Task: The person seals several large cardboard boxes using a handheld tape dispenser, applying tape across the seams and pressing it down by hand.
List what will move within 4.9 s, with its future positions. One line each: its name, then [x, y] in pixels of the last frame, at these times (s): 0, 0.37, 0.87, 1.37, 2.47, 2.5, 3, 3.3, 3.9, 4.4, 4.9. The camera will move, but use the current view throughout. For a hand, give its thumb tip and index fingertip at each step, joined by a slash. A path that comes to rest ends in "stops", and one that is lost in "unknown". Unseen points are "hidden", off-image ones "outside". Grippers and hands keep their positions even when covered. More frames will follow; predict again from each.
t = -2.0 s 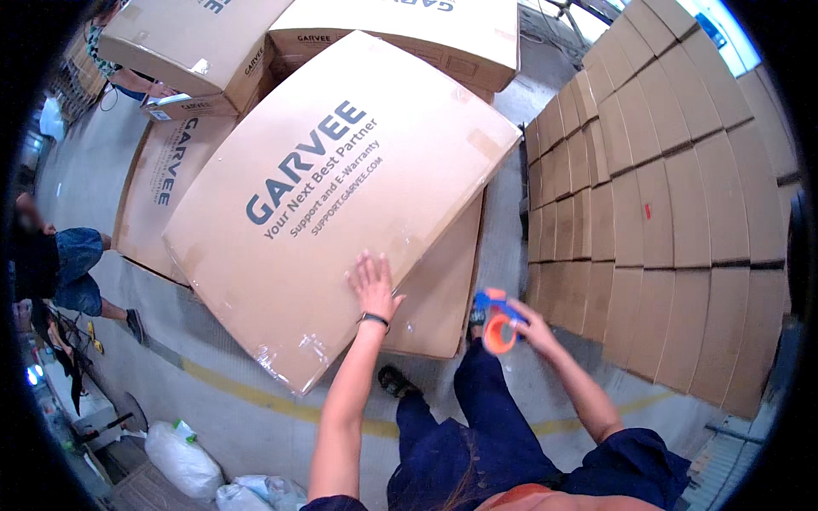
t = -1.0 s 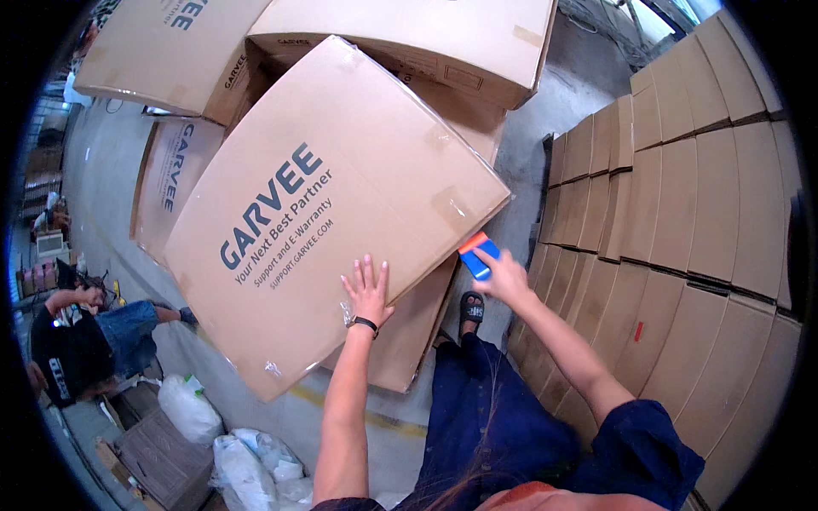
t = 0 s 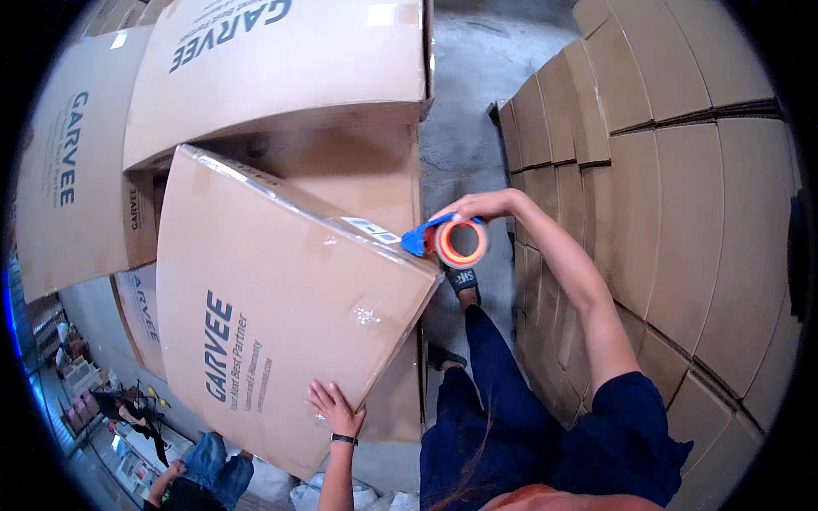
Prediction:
blue and orange tape dispenser: [447, 239] [474, 275] [441, 310] [431, 236] [449, 352] [467, 336] [445, 249] [452, 290] [434, 325] [379, 427] [332, 466]
large GARVEE cardboard box: [279, 309] [279, 308] [276, 306] [281, 303] [282, 304] [280, 303] [281, 308] [284, 310] [286, 309] [289, 322] [284, 331]
left hand: [362, 406]/[331, 378] [357, 407]/[325, 382] [357, 408]/[326, 384] [360, 416]/[326, 388] [361, 414]/[331, 387] [362, 414]/[331, 387] [366, 407]/[340, 379] [370, 404]/[344, 374] [362, 395]/[325, 373] [308, 437]/[266, 414] [309, 446]/[286, 420]
right hand: [454, 226]/[432, 222] [490, 268]/[463, 254] [455, 318]/[436, 309] [453, 219]/[428, 210] [459, 337]/[438, 329] [477, 326]/[453, 318] [455, 233]/[433, 222] [467, 297]/[469, 260] [440, 328]/[442, 295] [381, 435]/[389, 411] [335, 475]/[344, 462]

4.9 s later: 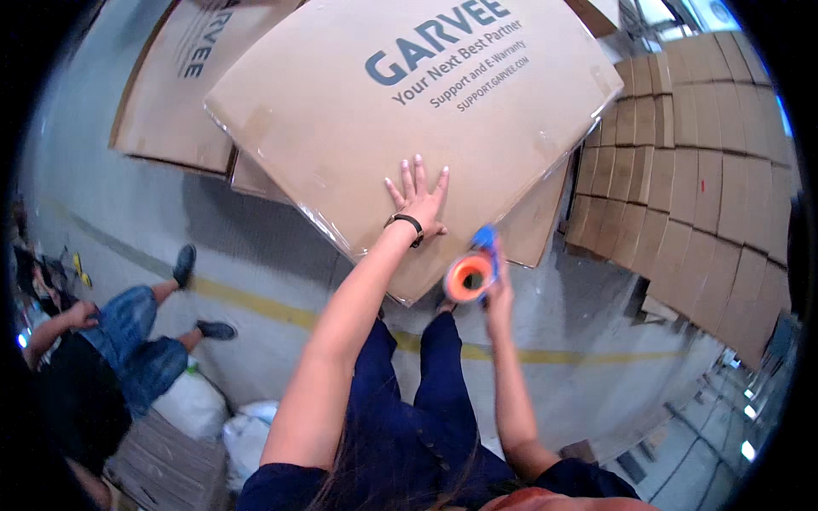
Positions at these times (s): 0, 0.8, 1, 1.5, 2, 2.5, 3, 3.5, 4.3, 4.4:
blue and orange tape dispenser: [474, 267] [327, 301] [354, 299] [352, 288] [306, 273] [474, 334] [549, 332] [586, 252] [633, 165] [630, 154]
large GARVEE cardboard box: [422, 109] [396, 96] [419, 94] [420, 96] [420, 96] [420, 96] [421, 77] [421, 79] [439, 71] [435, 67]
left hand: [442, 233]/[443, 169] [414, 218]/[413, 171] [435, 245]/[438, 201] [444, 299]/[454, 270] [303, 402]/[305, 396] [445, 301]/[463, 284] [499, 180]/[486, 146] [548, 141]/[559, 116] [603, 73]/[580, 69] [593, 56]/[576, 45]
right hand: [485, 278]/[501, 254] [320, 307]/[337, 280] [336, 300]/[360, 278] [347, 301]/[360, 288] [302, 292]/[311, 261] [479, 337]/[489, 319] [555, 338]/[559, 322] [597, 257]/[593, 243] [647, 169]/[635, 165] [645, 163]/[633, 155]

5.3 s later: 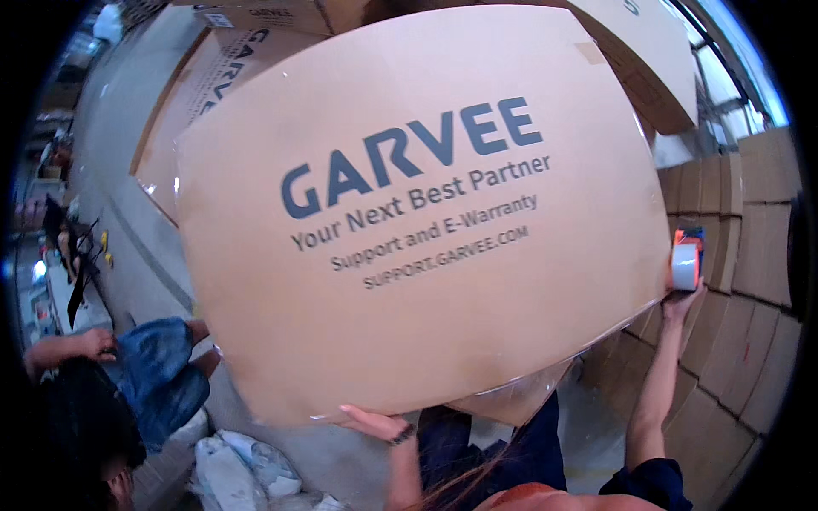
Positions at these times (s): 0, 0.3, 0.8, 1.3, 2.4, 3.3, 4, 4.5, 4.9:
blue and orange tape dispenser: [686, 261] [593, 383] [612, 369] [533, 393] [554, 381] [644, 282] [648, 141] [607, 175] [649, 223]
large GARVEE cardboard box: [422, 217] [413, 213] [412, 236] [412, 235] [411, 244] [422, 212] [501, 155] [505, 148] [514, 161]
left hand: [339, 409]/[332, 403] [208, 316]/[211, 306] [489, 408]/[448, 378] [492, 399]/[466, 381] [494, 393]/[470, 379] [551, 307]/[536, 278] [603, 194]/[583, 165] [606, 196]/[583, 172] [640, 211]/[633, 190]
right hand: [702, 276]/[687, 255] [601, 393]/[591, 371] [635, 376]/[615, 365] [542, 417]/[533, 390] [560, 397]/[559, 368] [653, 312]/[645, 278] [666, 153]/[647, 154] [617, 163]/[589, 163] [666, 217]/[644, 220]

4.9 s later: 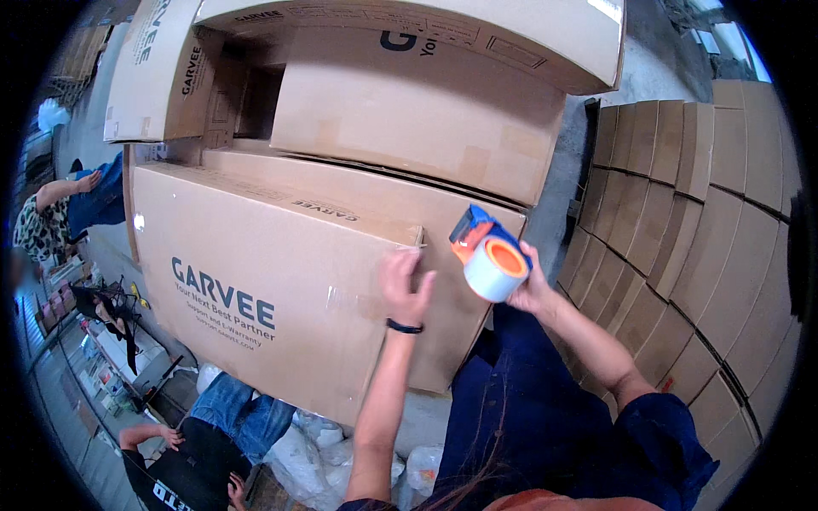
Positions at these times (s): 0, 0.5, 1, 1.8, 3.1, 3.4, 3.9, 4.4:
blue and orange tape dispenser: [489, 254] [496, 331] [431, 225] [436, 260] [442, 262] [433, 269] [407, 333] [353, 433]
large GARVEE cardboard box: [266, 281] [266, 281] [268, 273] [267, 277] [260, 282] [256, 298] [267, 297] [267, 352]
left hand: [433, 271]/[417, 251] [450, 304]/[452, 308] [415, 277]/[378, 241] [413, 280]/[378, 245] [359, 260]/[309, 220] [364, 281]/[319, 240] [348, 397]/[318, 365] [345, 386]/[312, 359]
right hand: [523, 241]/[485, 249] [525, 305]/[487, 322] [437, 216]/[418, 209] [455, 273]/[423, 267] [458, 258]/[443, 231] [447, 276]/[451, 246] [415, 344]/[425, 317] [355, 441]/[362, 428]

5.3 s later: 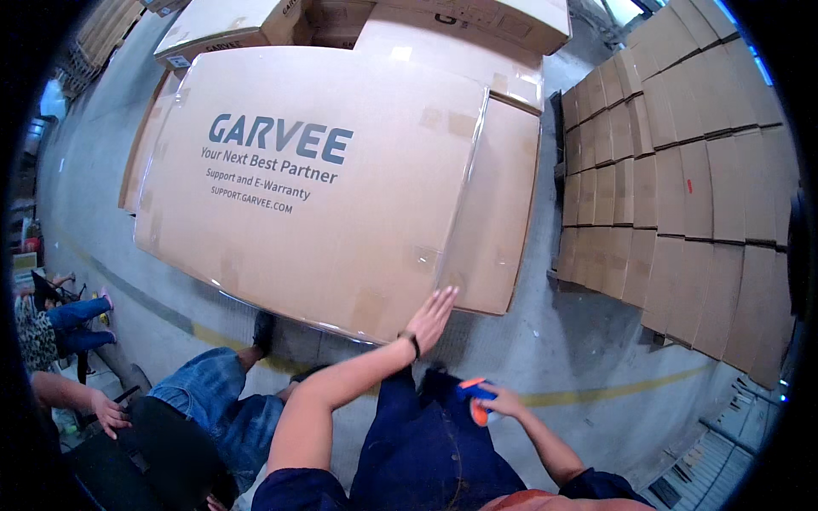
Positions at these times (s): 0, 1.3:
blue and orange tape dispenser: [477, 400] [556, 223]
large GARVEE cardboard box: [307, 179] [371, 123]
left hand: [439, 321]/[452, 297] [431, 90]/[429, 73]
right hand: [477, 404]/[480, 385] [565, 228]/[557, 212]

